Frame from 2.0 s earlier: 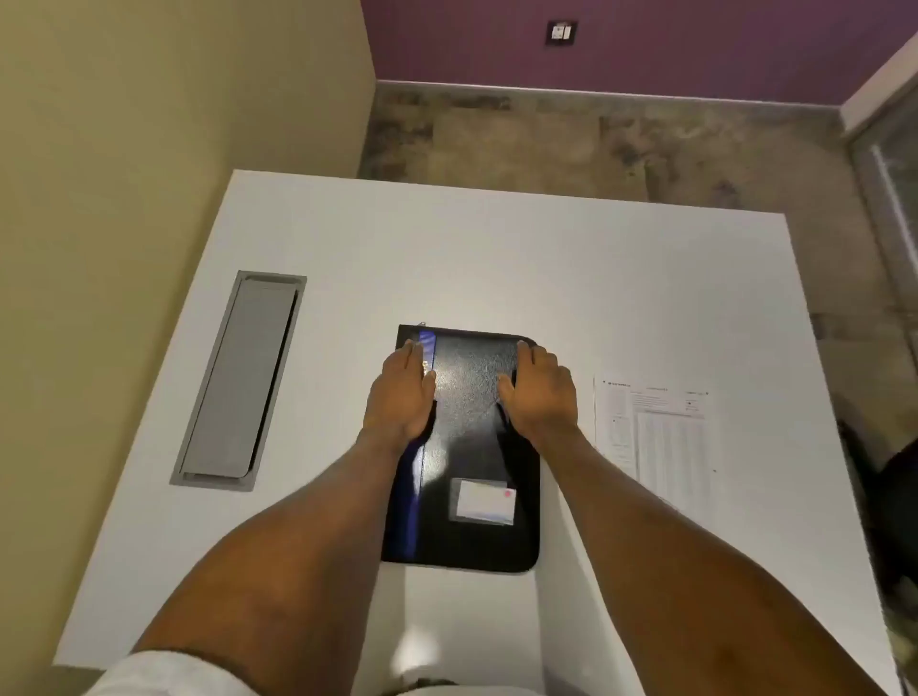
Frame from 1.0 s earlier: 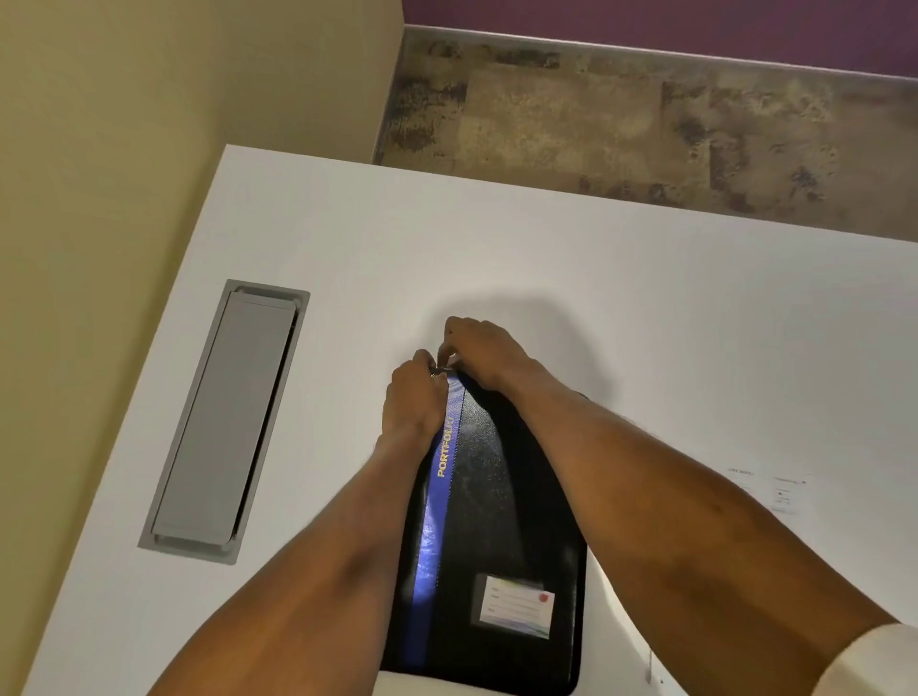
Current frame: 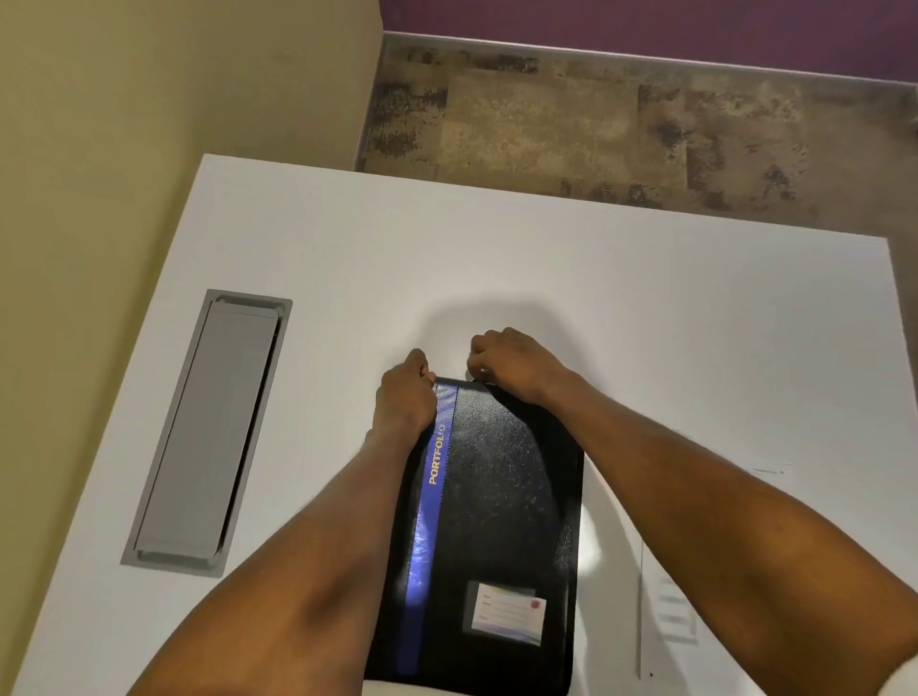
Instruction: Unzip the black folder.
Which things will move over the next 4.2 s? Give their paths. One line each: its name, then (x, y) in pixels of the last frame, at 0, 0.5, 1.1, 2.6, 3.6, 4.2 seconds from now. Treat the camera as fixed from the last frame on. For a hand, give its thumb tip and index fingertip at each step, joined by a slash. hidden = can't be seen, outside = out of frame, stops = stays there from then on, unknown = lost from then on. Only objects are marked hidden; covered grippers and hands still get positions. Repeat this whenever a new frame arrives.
left hand: (423, 374)/(424, 379) (419, 378)/(425, 380) (432, 374)/(432, 369) (596, 478)/(582, 407) outside/(492, 612) outside/(507, 614)
right hand: (487, 376)/(482, 382) (559, 387)/(558, 395) (602, 459)/(598, 460) (581, 603)/(579, 588) (591, 668)/(585, 681) outside

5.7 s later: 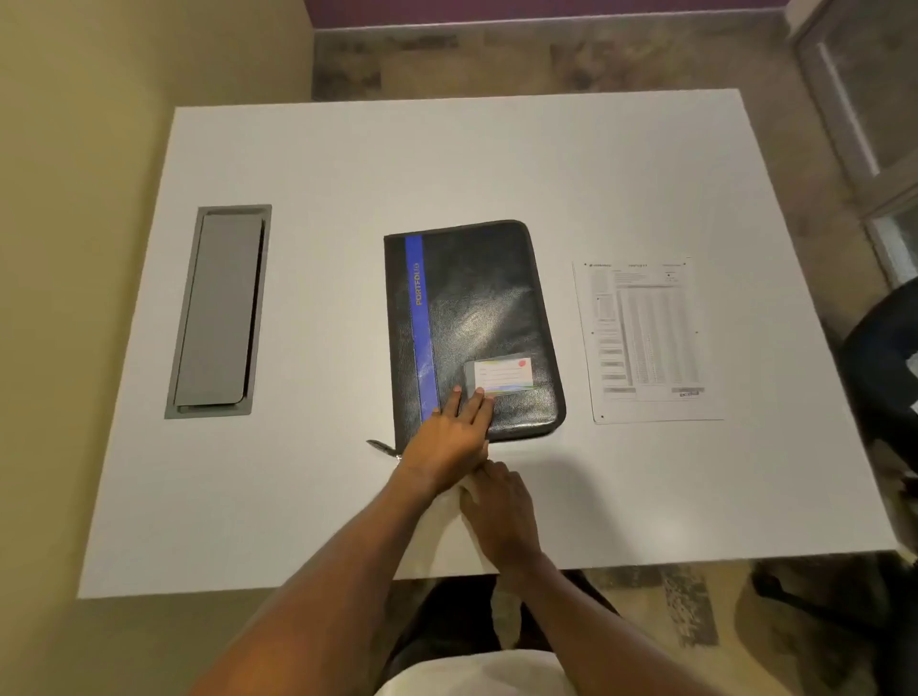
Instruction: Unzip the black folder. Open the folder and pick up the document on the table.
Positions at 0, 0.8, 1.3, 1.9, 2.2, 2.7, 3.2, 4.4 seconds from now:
black zippered portfolio folder: (470, 333) (440, 339) (385, 338) (379, 343) stops
left hand: (478, 434)/(482, 393) (381, 444)/(383, 432) (308, 448)/(319, 438) (303, 457)/(311, 455) (301, 457)/(308, 462) (410, 432)/(429, 451) (596, 326)/(578, 317) (616, 308)/(599, 324)
right hand: (464, 486)/(464, 476) (507, 448)/(497, 397) (506, 448)/(498, 401) (509, 449)/(496, 403) (508, 448)/(493, 404) (549, 415)/(540, 374) (689, 346)/(703, 313) (697, 316)/(714, 298)

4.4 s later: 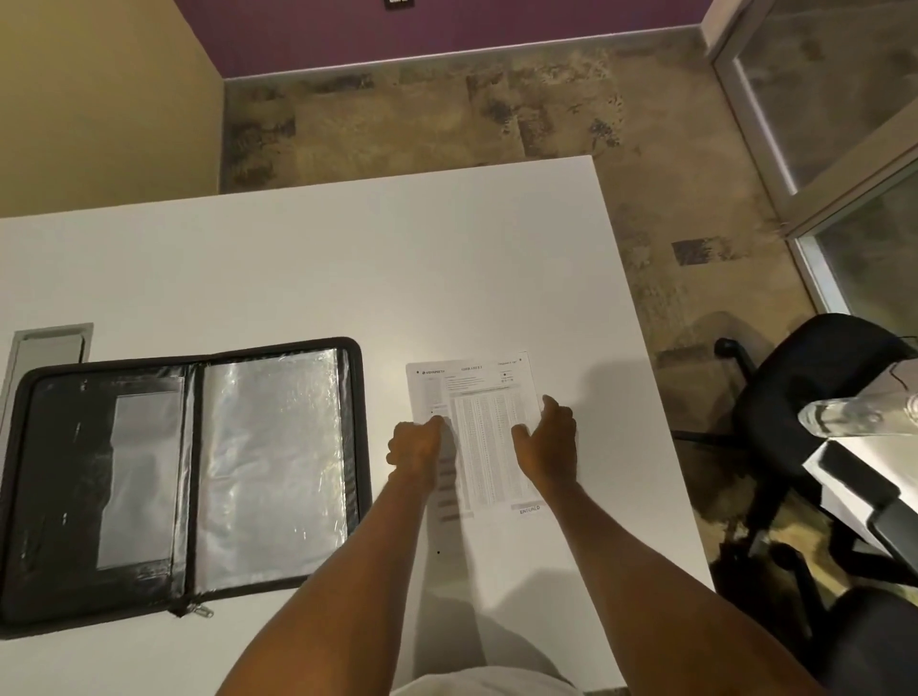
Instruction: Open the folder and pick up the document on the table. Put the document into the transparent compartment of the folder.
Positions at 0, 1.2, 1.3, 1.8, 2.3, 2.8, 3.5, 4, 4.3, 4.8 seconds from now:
printed white paper document: (479, 452) (461, 418) (460, 413) (479, 411) (485, 398) (467, 400) (319, 415) (282, 396) (311, 373) (333, 365)
left hand: (438, 425)/(430, 437) (422, 413)/(418, 386) (424, 411)/(419, 387) (444, 419)/(443, 401) (448, 408)/(436, 383) (436, 420)/(428, 401) (272, 426)/(280, 401) (234, 405)/(241, 392) (212, 373)/(221, 371) (219, 371)/(226, 367)
right hand: (523, 428)/(547, 402) (499, 405)/(496, 388) (502, 407)/(498, 394) (510, 422)/(515, 395) (509, 407)/(516, 398) (498, 415)/(506, 391) (349, 398)/(348, 383) (308, 385)/(294, 372) (335, 363)/(339, 357) (357, 361)/(359, 354)

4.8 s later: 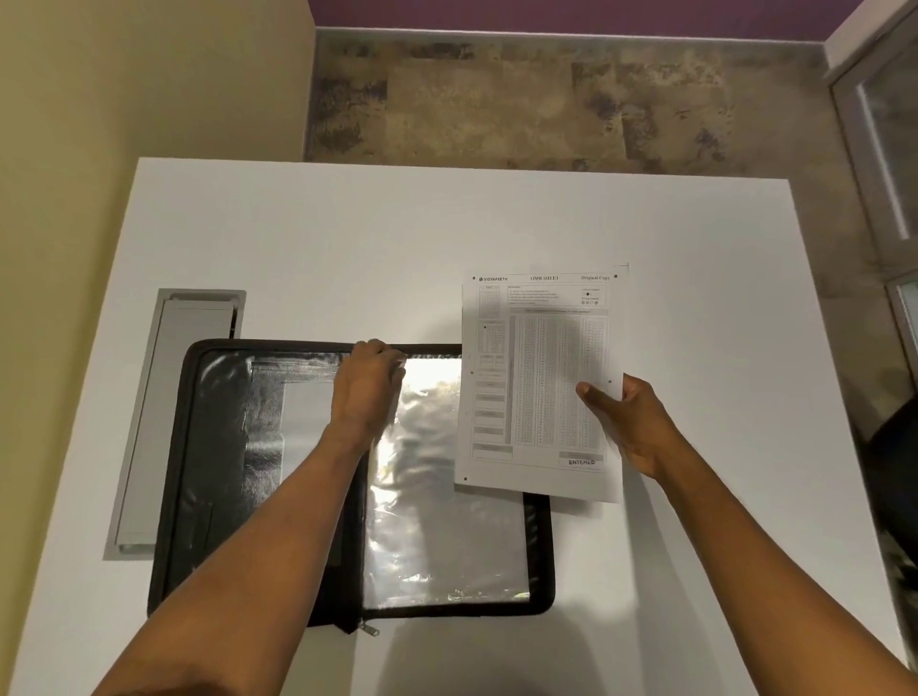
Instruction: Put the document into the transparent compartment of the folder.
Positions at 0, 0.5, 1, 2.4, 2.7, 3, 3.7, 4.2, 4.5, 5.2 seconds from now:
printed white paper document: (542, 383) (543, 373) (524, 293) (412, 262) (414, 278) (418, 284) (428, 303) (430, 308) (436, 311) (444, 340)
left hand: (394, 367)/(397, 362) (396, 374)/(401, 366) (406, 370)/(414, 367) (450, 374)/(451, 363) (504, 364)/(502, 360) (499, 369)/(502, 373) (497, 374)/(506, 374) (503, 374)/(506, 369) (504, 357)/(508, 364) (505, 351)/(511, 360)
right hand: (581, 384)/(576, 375) (580, 377)/(575, 368) (564, 303)/(565, 288) (446, 266)/(441, 256) (448, 277)/(447, 267) (450, 283)/(448, 276) (452, 295)/(452, 290) (455, 296)/(459, 295) (462, 303)/(467, 304) (492, 305)/(501, 313)

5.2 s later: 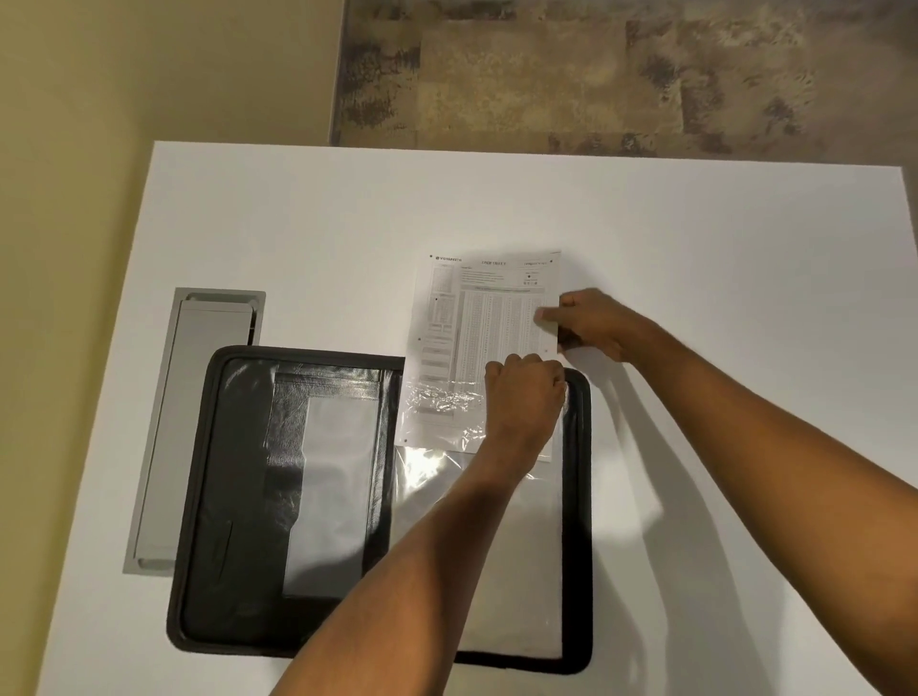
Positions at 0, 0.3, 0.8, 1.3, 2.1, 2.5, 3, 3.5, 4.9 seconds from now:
printed white paper document: (479, 353) (480, 354) (463, 435) (463, 463) (481, 517) (478, 525) stops
left hand: (549, 371)/(555, 379) (545, 371)/(553, 377) (547, 380)/(553, 392) (549, 381)/(556, 391) (515, 398)/(515, 388) (525, 390)/(532, 390) (460, 383)/(454, 383) (448, 383)/(448, 388) (242, 413)/(193, 386)
right hand: (536, 316)/(545, 326) (551, 285)/(554, 288) (547, 371)/(549, 365) (529, 332)/(539, 367) (533, 379)/(539, 395) (533, 403)/(534, 390) (550, 404)/(561, 410) (549, 407)/(560, 417) (531, 498)/(563, 461)

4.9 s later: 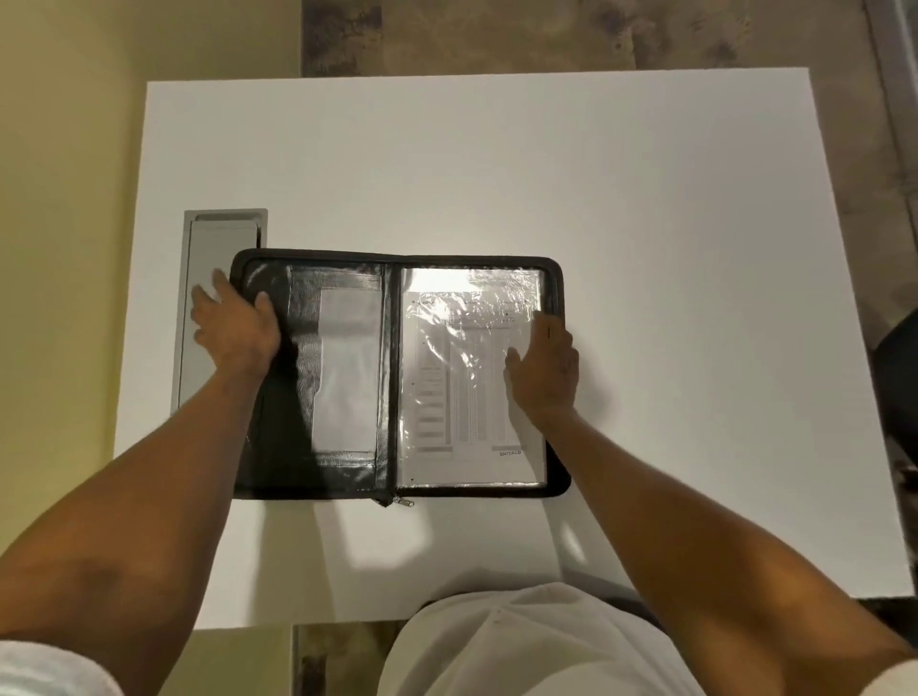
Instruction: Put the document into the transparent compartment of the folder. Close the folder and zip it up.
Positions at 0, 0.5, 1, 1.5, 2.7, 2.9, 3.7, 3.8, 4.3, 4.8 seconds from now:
black zippered portfolio folder: (393, 376) (396, 384) (459, 386) (501, 401) (583, 378) (578, 378) (588, 390) (586, 394) (575, 391) (575, 390)
left hand: (262, 299)/(217, 279) (243, 330)/(226, 322) (305, 320)/(288, 310) (360, 294)/(347, 296) (617, 392)/(605, 341) (615, 393)/(604, 342) (530, 502)/(530, 454) (509, 521)/(513, 476) (492, 515)/(498, 510) (496, 516)/(496, 513)
right hand: (514, 351)/(538, 320) (537, 383)/(577, 371) (599, 392)/(635, 371) (565, 400)/(588, 357) (648, 403)/(663, 368) (636, 403)/(657, 365) (566, 504)/(562, 487) (555, 519)/(551, 510) (516, 532)/(508, 527) (519, 520)/(522, 523)

